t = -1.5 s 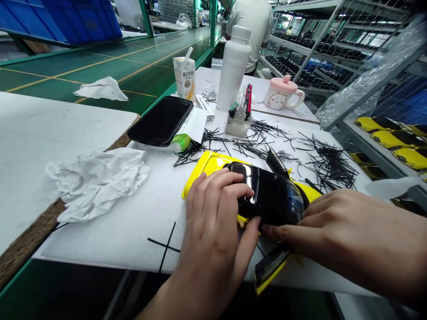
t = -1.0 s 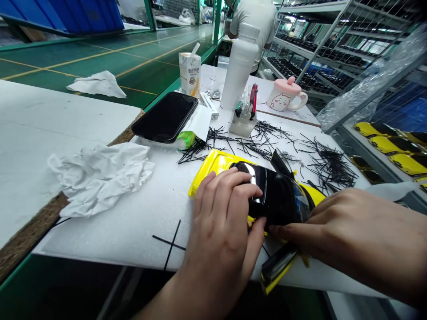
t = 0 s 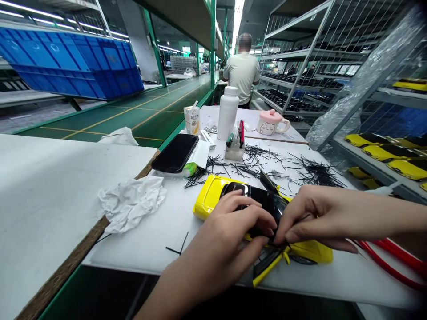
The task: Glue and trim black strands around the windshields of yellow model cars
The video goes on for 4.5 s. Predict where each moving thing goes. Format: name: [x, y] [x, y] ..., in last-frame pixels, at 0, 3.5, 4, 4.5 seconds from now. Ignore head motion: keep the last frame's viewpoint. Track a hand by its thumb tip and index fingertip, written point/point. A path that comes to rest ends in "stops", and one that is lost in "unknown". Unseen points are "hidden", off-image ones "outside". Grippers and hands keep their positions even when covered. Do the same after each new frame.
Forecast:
white glue squeeze bottle: [380, 191] [373, 182] [315, 215] [286, 241]
right hand: [285, 243]/[275, 256] [367, 180]/[373, 178] [298, 232]/[303, 211] [282, 248]/[276, 250]

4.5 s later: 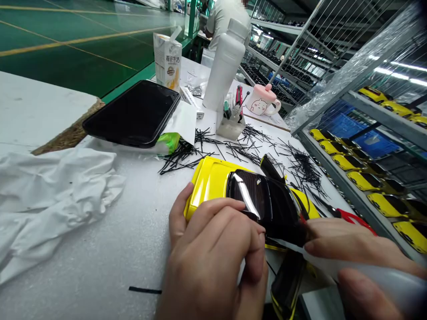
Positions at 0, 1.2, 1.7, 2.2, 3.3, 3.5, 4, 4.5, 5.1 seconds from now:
white glue squeeze bottle: [374, 279] [391, 290] [363, 186] [349, 190] stops
black tweezers: [323, 204] [323, 204] [323, 204] [318, 199] hidden hidden hidden outside outside
left hand: [235, 235]/[249, 265] [234, 235]/[241, 277] unknown
right hand: [334, 273]/[302, 262] [331, 288]/[301, 269] [355, 180]/[344, 177] [323, 215]/[314, 208] [373, 244]/[375, 235] [368, 238]/[373, 229] [348, 254]/[355, 251] [336, 253]/[331, 263] [328, 262]/[322, 264]

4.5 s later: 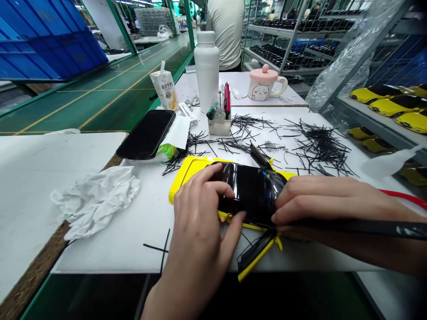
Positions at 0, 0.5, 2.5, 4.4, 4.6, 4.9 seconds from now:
black tweezers: [357, 228] [324, 229] hidden [322, 240] [312, 232] [315, 231]
left hand: [228, 207]/[232, 201] [227, 207]/[229, 198] [220, 211]/[213, 199] [219, 210]/[211, 198] stops
right hand: [286, 229]/[279, 237] [284, 238]/[273, 238] unknown

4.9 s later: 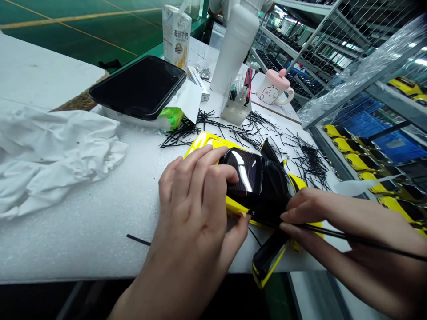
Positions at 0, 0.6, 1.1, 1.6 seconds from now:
black tweezers: [350, 237] [339, 219] [331, 206] [331, 206]
left hand: [235, 202]/[237, 184] [232, 201]/[237, 188] [226, 202]/[232, 187] [234, 201]/[238, 184]
right hand: [285, 232]/[281, 237] [308, 199]/[319, 204] [235, 78]/[242, 88] outside

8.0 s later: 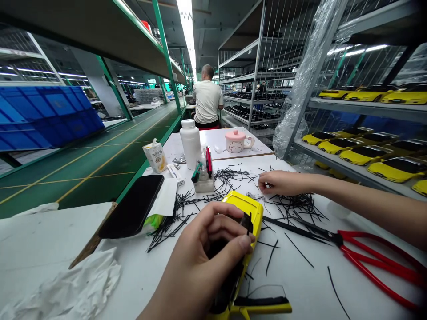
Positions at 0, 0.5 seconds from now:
thin black strand: [266, 187] [263, 245]
left hand: [250, 232]/[243, 219] [260, 247]/[259, 236]
right hand: [258, 195]/[265, 194] [264, 247]/[265, 249]

